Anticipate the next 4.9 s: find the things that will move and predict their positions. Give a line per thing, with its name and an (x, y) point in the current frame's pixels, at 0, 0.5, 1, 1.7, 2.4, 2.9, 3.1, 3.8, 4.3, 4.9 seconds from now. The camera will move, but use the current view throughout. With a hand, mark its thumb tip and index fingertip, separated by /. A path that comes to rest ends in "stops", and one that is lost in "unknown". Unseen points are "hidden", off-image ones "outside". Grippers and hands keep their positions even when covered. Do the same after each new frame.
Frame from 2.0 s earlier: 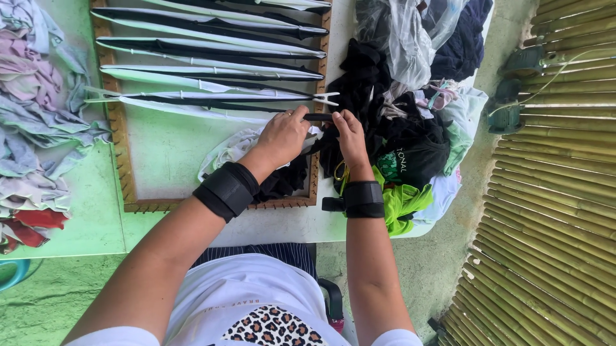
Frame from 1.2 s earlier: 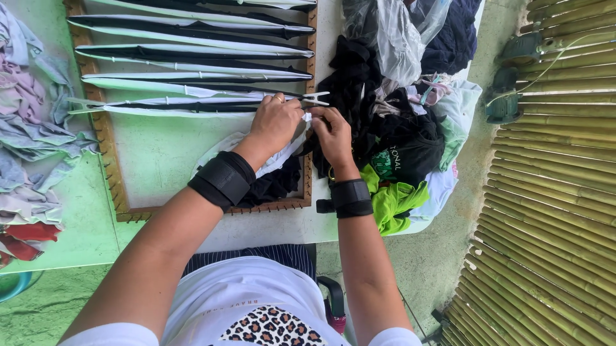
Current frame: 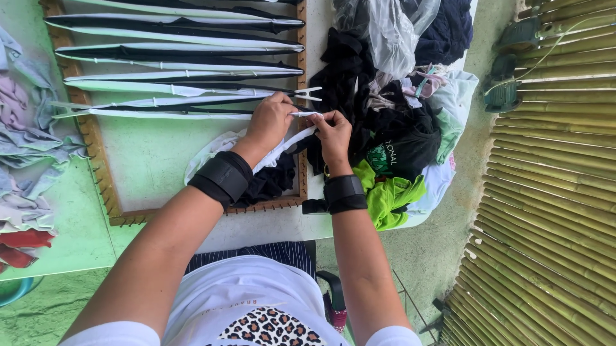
white clothespin: (308, 93) (308, 93) (308, 93) (308, 93) (308, 98) (323, 116) (316, 123) (308, 107) stops
left hand: (291, 116)/(296, 112) (299, 118)/(301, 114) (304, 117)/(304, 119) (301, 113)/(301, 112) (296, 112)/(299, 114) (297, 112)/(302, 114) (294, 110)/(298, 107) (298, 139)/(280, 124) (269, 137)/(269, 133) (208, 163)/(211, 154)
right hand: (314, 113)/(317, 120) (315, 115)/(322, 119) (313, 125)/(317, 128) (298, 140)/(295, 134) (314, 112)/(312, 89) (330, 123)/(329, 104) (324, 129)/(321, 113) (333, 116)/(334, 102) (306, 138)/(304, 129) (292, 141)/(299, 138)

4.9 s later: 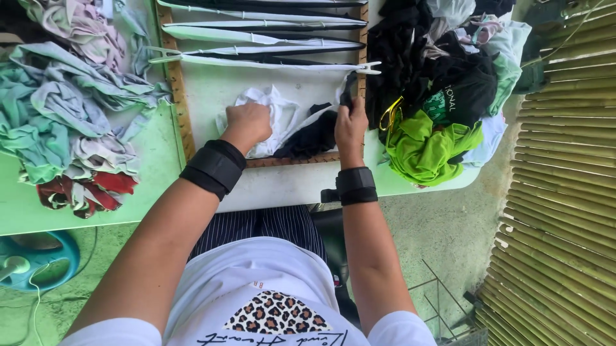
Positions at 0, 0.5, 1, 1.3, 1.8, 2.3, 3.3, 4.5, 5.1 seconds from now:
bundled white fabric strip: (265, 115) (266, 135) (240, 116) (248, 130) (253, 129) (248, 126) (242, 128) (241, 120) (241, 120)
bundled black fabric strip: (313, 136) (304, 131) (311, 117) (297, 116) (298, 122) (301, 123) (302, 124) stops
left hand: (263, 125)/(263, 118) (289, 133)/(286, 109) (251, 71)/(248, 71) (185, 72)/(185, 76) (205, 76)/(205, 96) (229, 75)/(222, 74) (153, 74)/(146, 73) (224, 110)/(217, 101) (238, 94)/(237, 92)
right hand: (342, 106)/(348, 103) (301, 109)/(318, 90) (288, 124)/(294, 121) (270, 93)/(286, 72) (220, 116)/(222, 90) (301, 115)/(318, 100) (238, 96)/(239, 90) (253, 96)/(245, 95) (247, 114)/(238, 116)

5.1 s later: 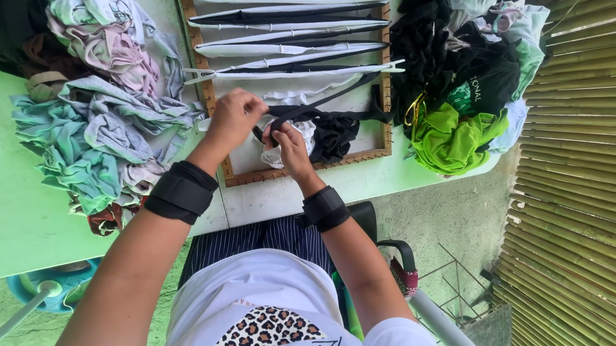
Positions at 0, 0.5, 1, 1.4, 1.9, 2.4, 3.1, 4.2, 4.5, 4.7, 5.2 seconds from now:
bundled white fabric strip: (287, 142) (293, 142) (285, 135) (285, 135) (284, 138) (287, 136) (282, 135) (270, 154) (271, 155) (270, 155) (265, 155)
left hand: (265, 113)/(263, 111) (255, 102)/(255, 101) (223, 90)/(220, 87) (200, 89)/(198, 95) (211, 92)/(206, 94) (216, 95)/(207, 98) (216, 92)/(207, 94) (215, 94)/(213, 99) (217, 98)/(216, 97) (218, 101)/(215, 101) (210, 108)/(207, 109)
right hand: (274, 131)/(265, 133) (248, 146)/(252, 152) (245, 139)/(243, 150) (243, 134)/(236, 138) (208, 115)/(214, 122) (211, 116)/(216, 117) (261, 128)/(262, 123) (221, 99)/(216, 94) (218, 102)/(214, 97) stops

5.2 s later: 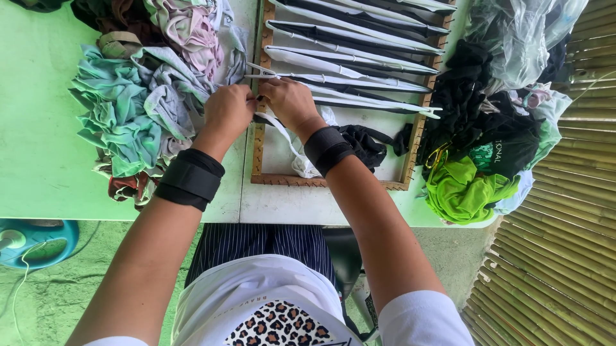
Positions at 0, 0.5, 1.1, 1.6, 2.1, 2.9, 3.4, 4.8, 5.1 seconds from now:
pale grey clothespin: (261, 71) (261, 71) (261, 71) (259, 72) (245, 91) (253, 98) stops
bundled white fabric strip: (304, 159) (304, 156) (301, 155) (299, 154) (299, 153) (299, 154) (305, 160) (323, 157) (323, 149)
bundled black fabric strip: (366, 145) (364, 143) (361, 145) (360, 145) (361, 146) (354, 142) (360, 151) (376, 163) (372, 164)
left hand: (253, 101)/(249, 100) (269, 119)/(267, 115) (269, 119)/(268, 116) (247, 89)/(250, 59) (232, 98)/(237, 84) (259, 138)/(259, 128) (271, 142)/(295, 112) (365, 139)/(351, 139) (347, 122)/(347, 111)
right hand: (265, 99)/(262, 94) (266, 99)/(270, 94) (266, 103)/(272, 105) (273, 101)/(277, 97) (274, 100)/(277, 98) (280, 121)/(282, 109) (292, 150)/(296, 136) (350, 158)/(354, 132) (397, 159)/(396, 157)

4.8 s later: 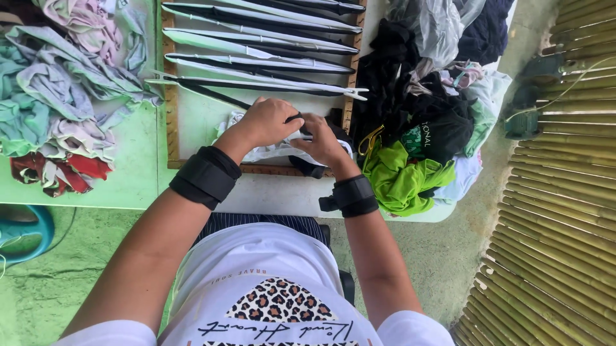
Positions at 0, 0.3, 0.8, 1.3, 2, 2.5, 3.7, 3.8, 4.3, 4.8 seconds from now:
bundled white fabric strip: (260, 144) (263, 137) (248, 135) (244, 135) (242, 140) (238, 140) (243, 146) stops
bundled black fabric strip: (318, 149) (317, 152) (321, 152) (319, 156) (320, 157) (318, 156) (322, 162) (322, 162) (321, 168) (321, 167)
left hand: (299, 123)/(289, 125) (283, 108)/(283, 96) (317, 128)/(317, 119) (319, 126)/(319, 121) (320, 127)/(322, 121) (316, 116)/(317, 113) (344, 123)/(338, 118) (346, 122)/(343, 119) (346, 125)/(345, 123) (342, 120)/(342, 122)
right hand: (291, 146)/(292, 118) (344, 145)/(345, 144) (372, 141)/(375, 140) (328, 138)/(332, 127) (337, 135)/(342, 134) (346, 122)/(349, 121) (353, 120)/(361, 126) (354, 121)/(361, 125) (354, 123)/(360, 118) (340, 134)/(341, 133)

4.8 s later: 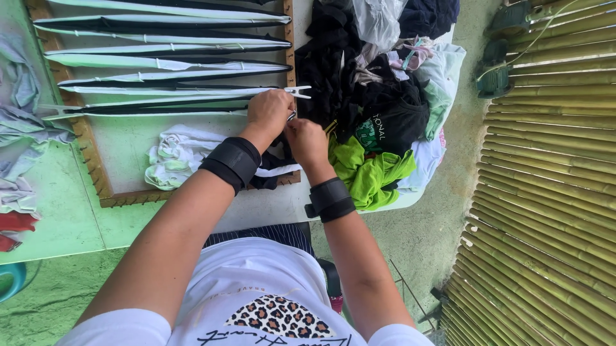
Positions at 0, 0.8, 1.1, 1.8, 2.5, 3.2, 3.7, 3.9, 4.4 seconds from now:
white clothespin: (297, 91) (297, 90) (298, 91) (301, 108) (299, 95) stops
bundled white fabric strip: (181, 156) (180, 153) (181, 154) (185, 151) (195, 143) (224, 149) (230, 178) (228, 203) (219, 195)
bundled black fabric strip: (273, 163) (272, 162) (277, 158) (280, 157) (275, 143) (271, 140) (278, 148) (260, 178) (260, 174)
left hand: (289, 108)/(289, 110) (284, 105)/(289, 106) (282, 102)/(283, 99) (280, 102)/(283, 100) (250, 158)/(246, 131) (207, 180)/(221, 134) (231, 163)/(233, 161) (234, 193)/(234, 193) (214, 191)/(211, 176)
right hand: (287, 125)/(289, 124) (309, 110)/(309, 91) (310, 102)/(306, 84) (317, 113)/(310, 103) (292, 145)/(302, 125) (257, 166)/(261, 133) (278, 146)/(288, 127) (264, 180)/(273, 160) (262, 171)/(277, 152)

